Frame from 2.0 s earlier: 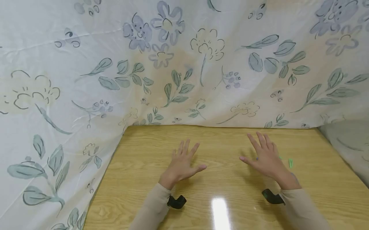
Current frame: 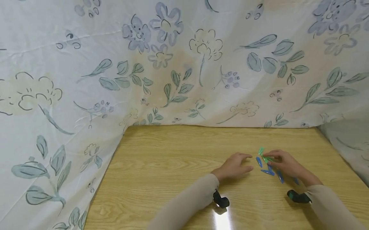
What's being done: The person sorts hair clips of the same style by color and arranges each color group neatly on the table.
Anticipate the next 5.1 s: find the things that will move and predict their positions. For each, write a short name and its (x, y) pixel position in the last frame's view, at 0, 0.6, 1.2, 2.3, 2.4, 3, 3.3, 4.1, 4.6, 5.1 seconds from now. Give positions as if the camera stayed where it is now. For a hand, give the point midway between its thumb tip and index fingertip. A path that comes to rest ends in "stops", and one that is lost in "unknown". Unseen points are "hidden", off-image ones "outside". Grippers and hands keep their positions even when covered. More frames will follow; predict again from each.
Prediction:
blue snap hair clip: (259, 162) (259, 162) (259, 161) (243, 164) (240, 164) (220, 161) (206, 158) (187, 157) stops
left hand: (255, 163) (263, 161) (264, 161) (246, 165) (244, 164) (223, 162) (210, 160) (190, 158) stops
right hand: (267, 160) (267, 160) (267, 160) (268, 160) (268, 159) (268, 160) (268, 161) (268, 160) (269, 158) (271, 167)

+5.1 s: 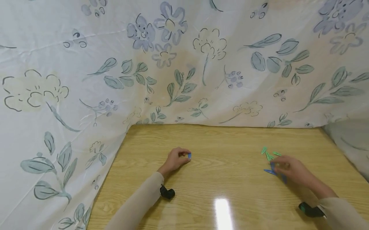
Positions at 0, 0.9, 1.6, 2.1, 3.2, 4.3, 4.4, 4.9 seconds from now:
blue snap hair clip: (270, 172) (267, 175) (264, 174) (262, 174) (233, 166) (205, 160) (203, 159) (196, 158)
right hand: (274, 167) (270, 177) (265, 175) (263, 175) (234, 165) (206, 160) (204, 160) (197, 159)

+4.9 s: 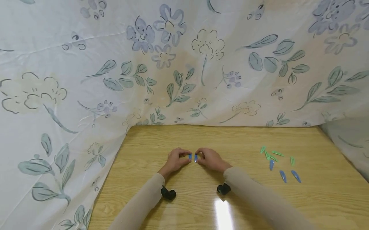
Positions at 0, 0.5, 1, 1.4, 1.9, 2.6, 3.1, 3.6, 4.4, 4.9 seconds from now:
right hand: (197, 158) (197, 158) (197, 158) (197, 158) (198, 159) (206, 159) (222, 158) (238, 160) (267, 159) (274, 164)

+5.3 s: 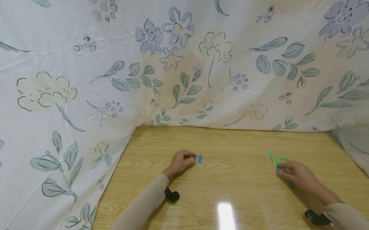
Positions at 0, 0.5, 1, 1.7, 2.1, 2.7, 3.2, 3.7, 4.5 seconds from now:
blue snap hair clip: (278, 169) (278, 171) (273, 172) (259, 170) (254, 170) (245, 167) (239, 165) (230, 164) (216, 162)
right hand: (279, 171) (279, 173) (273, 173) (260, 171) (254, 170) (246, 168) (240, 166) (231, 164) (217, 163)

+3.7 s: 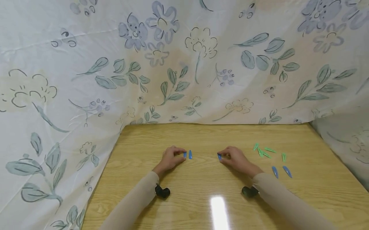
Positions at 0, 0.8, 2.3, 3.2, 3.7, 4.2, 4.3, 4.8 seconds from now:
blue snap hair clip: (220, 157) (206, 156) (196, 155) stops
right hand: (220, 158) (207, 157) (195, 156) (207, 157) (223, 159) (241, 159) (245, 159) (262, 163)

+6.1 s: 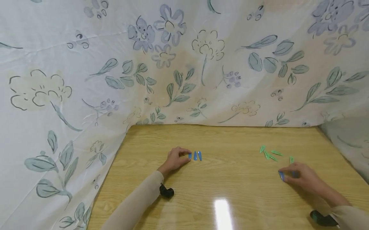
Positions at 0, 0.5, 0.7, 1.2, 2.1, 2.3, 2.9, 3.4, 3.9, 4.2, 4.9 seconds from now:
blue snap hair clip: (282, 176) (273, 175) (269, 175) (265, 173) (263, 170) (262, 170) (256, 171) (239, 165) (221, 158) (213, 157) (203, 157)
right hand: (284, 176) (273, 175) (271, 175) (266, 174) (263, 173) (262, 174) (255, 171) (240, 164) (221, 160) (213, 157) (204, 158)

